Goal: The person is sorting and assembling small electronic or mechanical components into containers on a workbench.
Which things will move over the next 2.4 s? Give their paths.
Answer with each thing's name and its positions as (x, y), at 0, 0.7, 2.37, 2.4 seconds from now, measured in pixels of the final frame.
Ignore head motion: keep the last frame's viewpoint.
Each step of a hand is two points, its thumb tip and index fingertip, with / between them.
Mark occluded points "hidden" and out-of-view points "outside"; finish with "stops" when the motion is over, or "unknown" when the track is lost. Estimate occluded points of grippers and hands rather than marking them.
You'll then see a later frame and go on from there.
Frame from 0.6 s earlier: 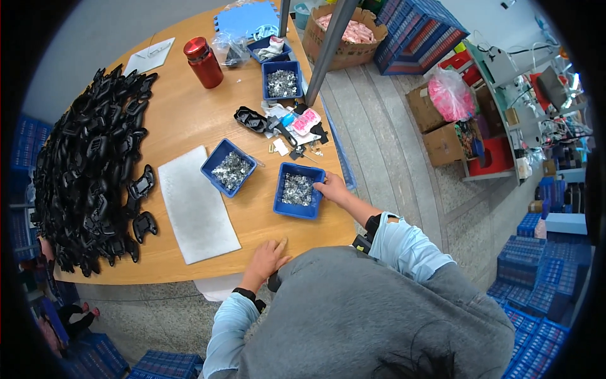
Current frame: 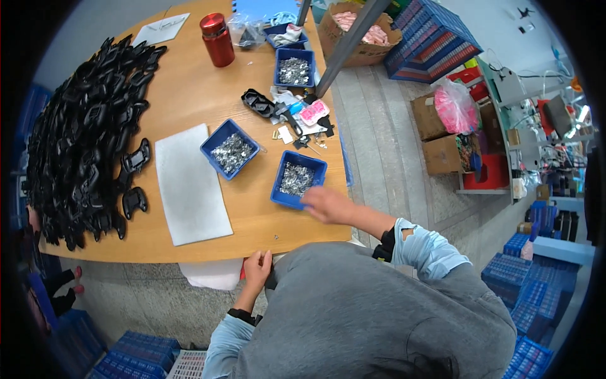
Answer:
small metal clip: (276, 237) hidden (221, 157) (220, 157)
left hand: (270, 255)/(268, 257) (262, 253)/(272, 247) (221, 145)/(225, 145) (222, 145)/(226, 146)
right hand: (311, 212)/(305, 198) (294, 270)/(271, 265) (318, 143)/(320, 140) (317, 143)/(320, 140)

